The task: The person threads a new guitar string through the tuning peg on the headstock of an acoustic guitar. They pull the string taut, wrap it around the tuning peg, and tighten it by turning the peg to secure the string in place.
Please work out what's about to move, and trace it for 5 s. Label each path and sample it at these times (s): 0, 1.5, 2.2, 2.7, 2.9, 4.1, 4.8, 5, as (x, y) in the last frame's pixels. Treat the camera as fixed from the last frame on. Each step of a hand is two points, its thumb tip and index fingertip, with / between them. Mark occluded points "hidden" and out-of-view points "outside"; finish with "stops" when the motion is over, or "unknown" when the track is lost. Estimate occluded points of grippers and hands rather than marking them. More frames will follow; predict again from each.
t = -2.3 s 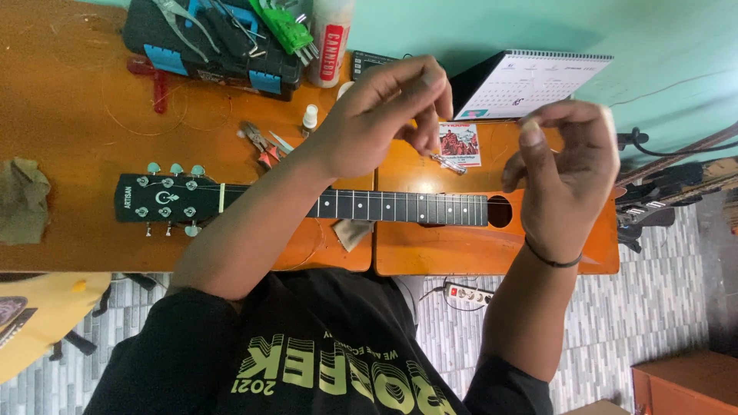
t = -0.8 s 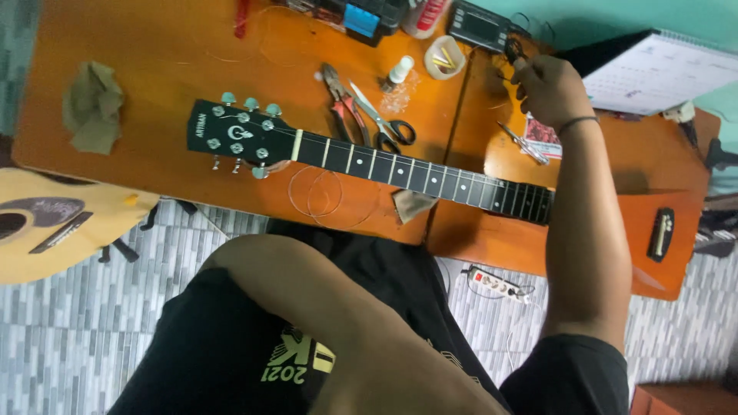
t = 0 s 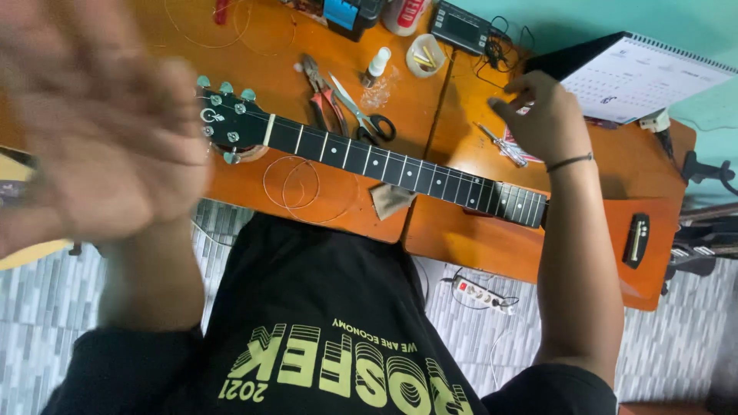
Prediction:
thin new guitar string: (494, 101) (475, 117) (446, 77) (453, 98) (464, 109) (291, 122) stops
left hand: outside/(25, 26) (105, 216)/(122, 164) (171, 234)/(163, 208) (210, 233)/(198, 221) (217, 207)/(207, 191) (238, 89)/(229, 89) (246, 90)/(213, 96) (250, 91)/(210, 91)
right hand: (492, 102)/(509, 87) (479, 119)/(478, 116) (449, 79)/(446, 83) (451, 102)/(454, 95) (463, 115)/(469, 108) (348, 174)/(372, 160) (342, 174)/(362, 148) (341, 173)/(362, 149)

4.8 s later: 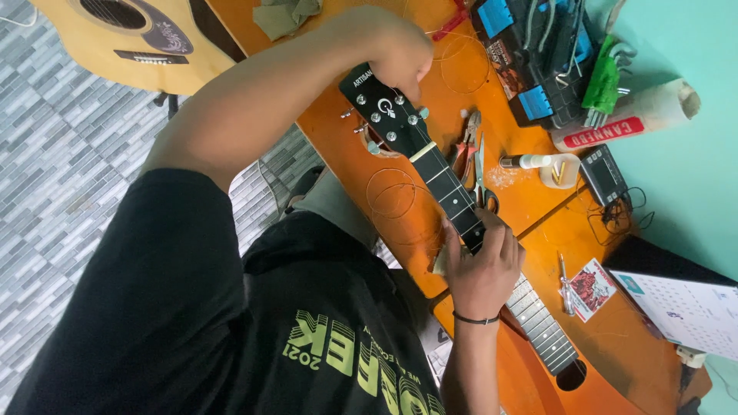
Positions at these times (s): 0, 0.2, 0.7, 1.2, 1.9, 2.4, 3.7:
left hand: (419, 103)/(394, 90) (420, 104)/(395, 84) (421, 101)/(412, 101) (419, 107)/(414, 97) (424, 104)/(420, 103) (406, 101)/(400, 107) (411, 108)/(392, 100)
right hand: (445, 223)/(478, 217) (445, 222)/(477, 218) (443, 225)/(484, 227) (444, 226)/(481, 222) (444, 230)/(486, 231) (437, 231)/(477, 232) (435, 229)/(477, 233)

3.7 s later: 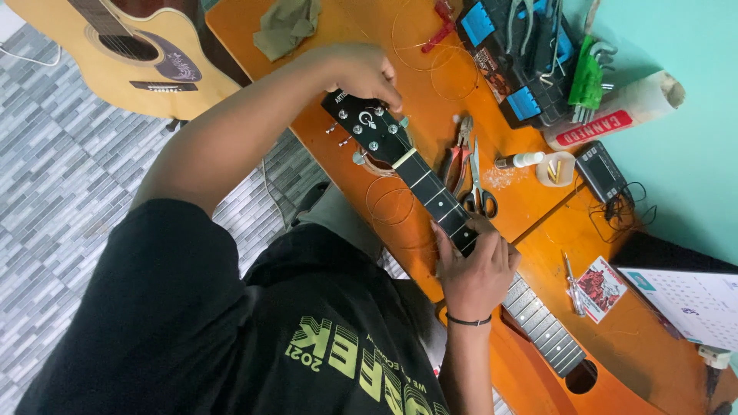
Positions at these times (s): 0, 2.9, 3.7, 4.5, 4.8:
thin new guitar string: (420, 157) (431, 170) (415, 165) (412, 159) (412, 157)

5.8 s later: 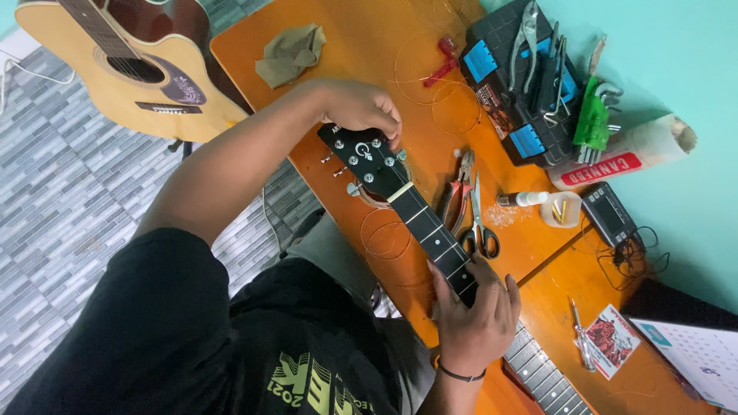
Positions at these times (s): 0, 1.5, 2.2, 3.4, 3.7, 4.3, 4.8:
thin new guitar string: (416, 191) (417, 192) (417, 192) (419, 193) (420, 196) (381, 135) (380, 138)
left hand: (397, 132)/(390, 152) (399, 144)/(393, 151) (397, 142)/(378, 146) (399, 130)/(395, 149) (394, 132)/(383, 149) (398, 136)/(392, 142) (403, 136)/(384, 135)
right hand: (430, 268)/(473, 272) (431, 271)/(468, 288) (431, 270)/(476, 274) (433, 270)/(473, 287) (420, 268)/(470, 267) (384, 136)/(384, 139) (387, 139)/(386, 142)

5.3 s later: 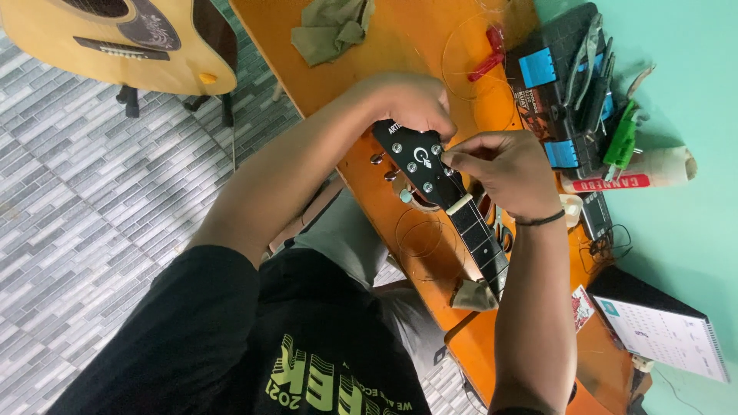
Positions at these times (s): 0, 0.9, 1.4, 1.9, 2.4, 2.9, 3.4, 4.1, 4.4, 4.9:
thin new guitar string: (445, 154) (451, 147) (446, 152) (444, 148) (443, 147) (439, 157) (445, 152) (437, 146) (436, 144) (462, 196)
left hand: (449, 138)/(423, 131) (452, 140)/(421, 122) (450, 136)/(425, 134) (445, 133)/(428, 138) (445, 130)/(427, 137) (410, 155)/(431, 132) (455, 133)/(435, 136) (444, 133)/(432, 129) (445, 128)/(432, 131) (449, 141)/(441, 134)
right hand: (446, 155)/(445, 159) (455, 145)/(453, 158) (446, 159)/(441, 156) (446, 149)/(445, 141) (448, 152)/(447, 156) (448, 146)/(446, 164) (457, 151)/(448, 152) (446, 145)/(434, 146) (449, 144)/(435, 144) (471, 206)/(484, 192)

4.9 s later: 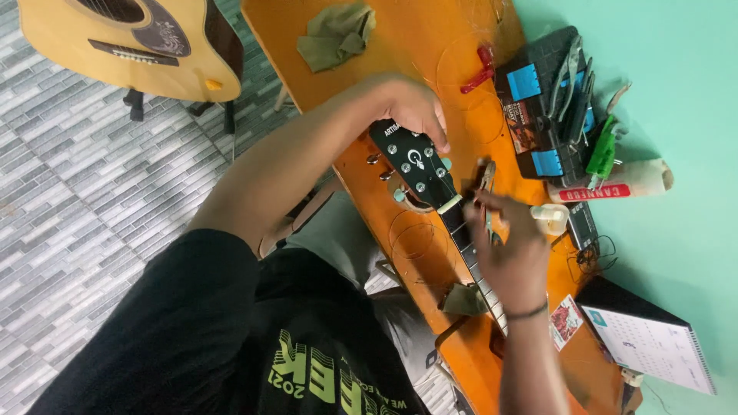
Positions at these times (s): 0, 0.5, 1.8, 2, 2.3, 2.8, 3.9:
thin new guitar string: (460, 198) (467, 205) (466, 205) (466, 205) (474, 207) (445, 161) (443, 157)
left hand: (447, 148)/(440, 143) (449, 132)/(436, 145) (460, 146)/(442, 153) (461, 156)/(445, 160) (453, 157)/(444, 154) (459, 153)/(457, 154) (449, 143)/(445, 157)
right hand: (468, 208)/(480, 195) (457, 251)/(490, 248) (460, 254)/(487, 255) (458, 253)/(488, 263) (474, 252)/(492, 248) (442, 166)/(445, 166) (445, 165)/(448, 163)

